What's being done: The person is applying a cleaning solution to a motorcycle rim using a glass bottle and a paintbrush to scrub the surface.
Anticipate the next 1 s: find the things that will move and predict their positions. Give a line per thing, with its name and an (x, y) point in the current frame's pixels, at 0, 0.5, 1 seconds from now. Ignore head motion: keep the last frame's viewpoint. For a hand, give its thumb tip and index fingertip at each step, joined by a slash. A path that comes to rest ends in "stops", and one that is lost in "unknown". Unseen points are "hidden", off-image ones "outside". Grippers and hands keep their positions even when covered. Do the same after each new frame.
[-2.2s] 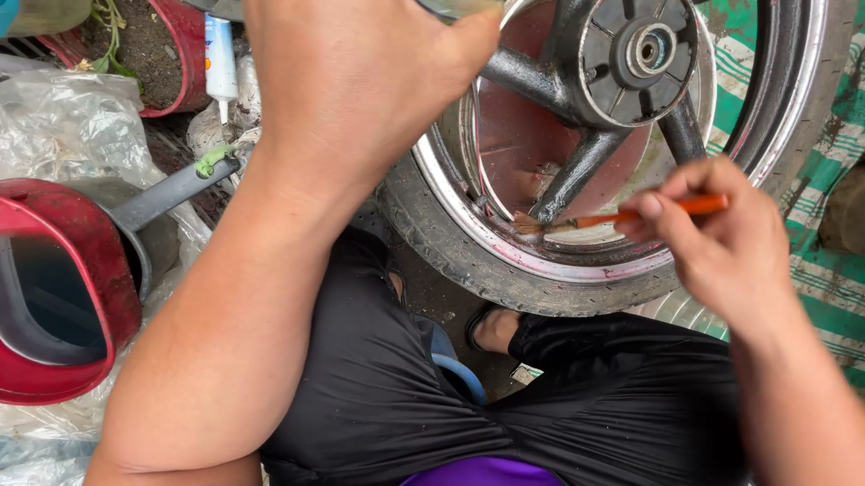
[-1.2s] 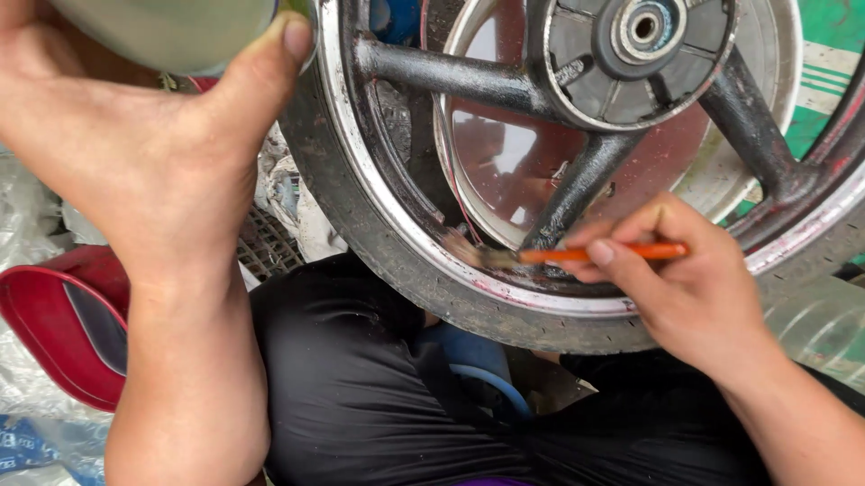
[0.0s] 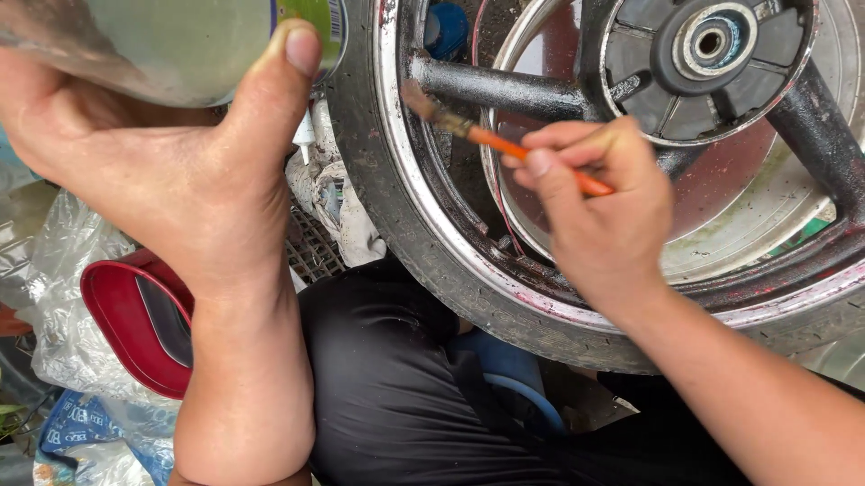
clear glass bottle with green label: (176, 38) (160, 41) (149, 42)
orange-handled paintbrush: (507, 146) (534, 96) (530, 134)
right hand: (538, 156)/(555, 166) (586, 92)/(608, 126) (582, 124)/(596, 161)

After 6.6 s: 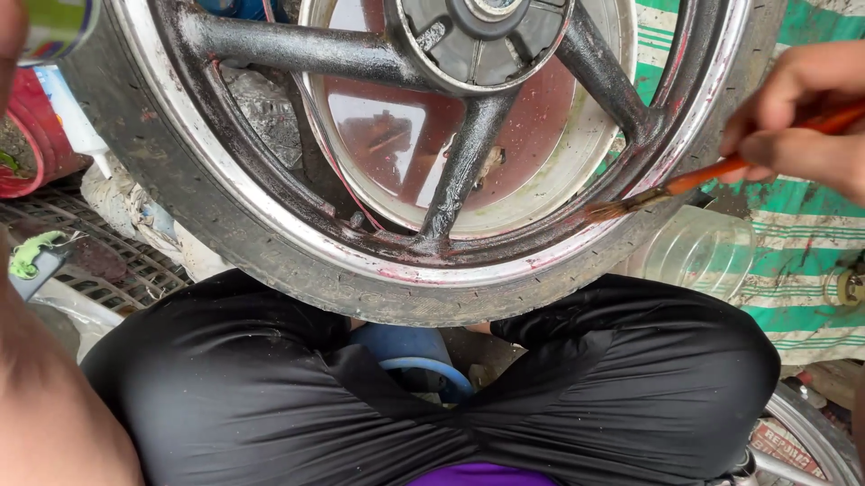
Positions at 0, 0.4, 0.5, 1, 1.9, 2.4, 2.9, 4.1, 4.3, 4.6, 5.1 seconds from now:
clear glass bottle with green label: hidden (47, 9) (33, 12) outside outside outside outside outside outside outside outside
orange-handled paintbrush: (723, 167) (703, 160) (749, 141) (705, 120) (700, 268) (826, 241) (669, 258) (631, 211) (608, 206) (621, 243) (651, 244)
right hand: (740, 143)/(779, 156) (713, 145)/(731, 131) (773, 121)/(794, 106) (726, 94)/(724, 85) (710, 286)/(709, 288) (842, 261)/(852, 260) (656, 306)/(648, 297) (623, 283)/(612, 262) (607, 273)/(594, 250) (619, 285)/(611, 269) (653, 262)/(638, 261)

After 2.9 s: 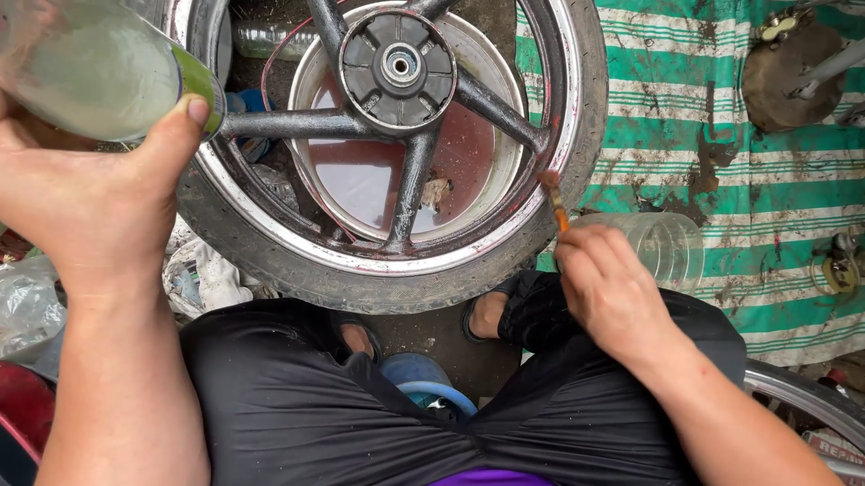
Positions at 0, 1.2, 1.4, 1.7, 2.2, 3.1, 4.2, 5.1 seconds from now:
clear glass bottle with green label: (97, 68) (140, 79) (161, 79) (80, 65) (47, 73) (32, 77) (22, 80) (104, 71)
orange-handled paintbrush: (562, 220) (514, 185) (503, 188) (517, 210) (542, 209) (520, 215) (508, 91) (601, 88)
left hand: (191, 86)/(51, 25) (214, 105)/(96, 13) (226, 111)/(116, 26) (168, 85)/(58, 38) (146, 96)/outside (141, 93)/(3, 55) (132, 95)/outside (190, 94)/(82, 31)
right hand: (566, 259)/(557, 252) (525, 237)/(514, 225) (518, 238)/(503, 221) (527, 243)/(516, 231) (549, 223)/(536, 222) (541, 224)/(535, 215) (522, 96)/(515, 87) (618, 99)/(620, 83)

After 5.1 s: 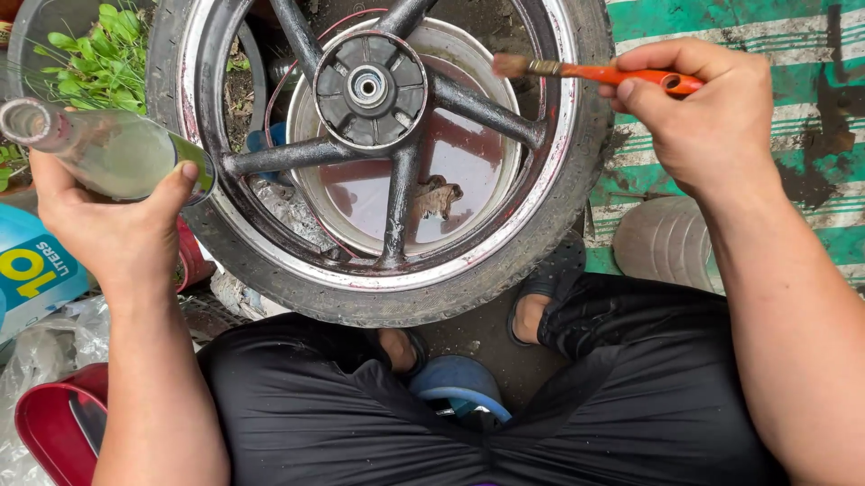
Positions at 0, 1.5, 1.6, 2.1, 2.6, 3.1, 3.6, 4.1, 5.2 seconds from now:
clear glass bottle with green label: (119, 154) (209, 151) (214, 150) (196, 154) (379, 96) (401, 77) (422, 81) (422, 84) (218, 168)
orange-handled paintbrush: (597, 74) (652, 42) outside (563, 119) (575, 107) (572, 117) (570, 119) (571, 108) (548, 98)
left hand: (190, 156)/(98, 128) (251, 170)/(179, 102) (254, 172)/(187, 100) (245, 175)/(169, 109) (357, 145)/(366, 40) (384, 76)/(424, 25) (384, 105)/(431, 28) (392, 135)/(401, 44) (284, 200)/(167, 119)
right hand: (621, 84)/(618, 66) (740, 16)/(701, 37) (780, 11)/(749, 2) (602, 144)/(578, 132) (605, 116)/(589, 115) (592, 122)/(581, 123) (593, 129)/(574, 130) (592, 122)/(580, 118) (587, 108)/(570, 91)

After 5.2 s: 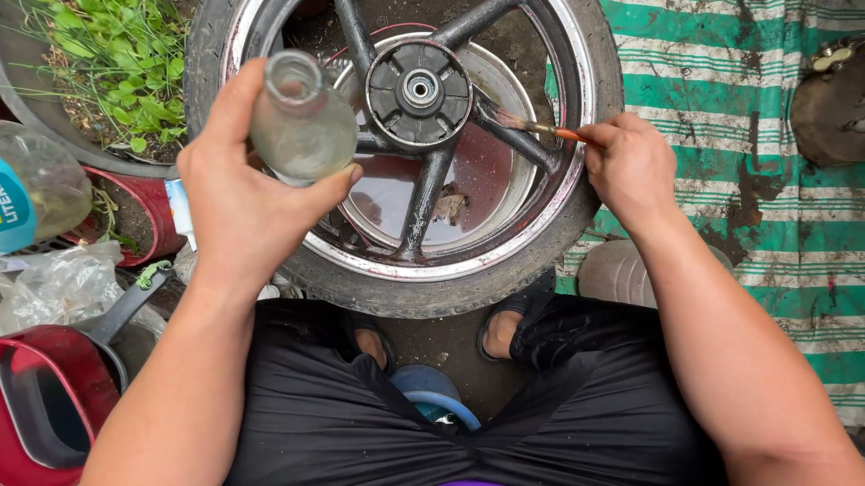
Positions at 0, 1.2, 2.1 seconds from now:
clear glass bottle with green label: (301, 124) (247, 102) (236, 100)
orange-handled paintbrush: (561, 132) (559, 134) (595, 176)
left hand: (352, 168)/(270, 65) (322, 143)/(231, 37) (313, 138)/(209, 30)
right hand: (593, 146)/(580, 131) (590, 151)/(570, 136) (629, 199)/(610, 189)

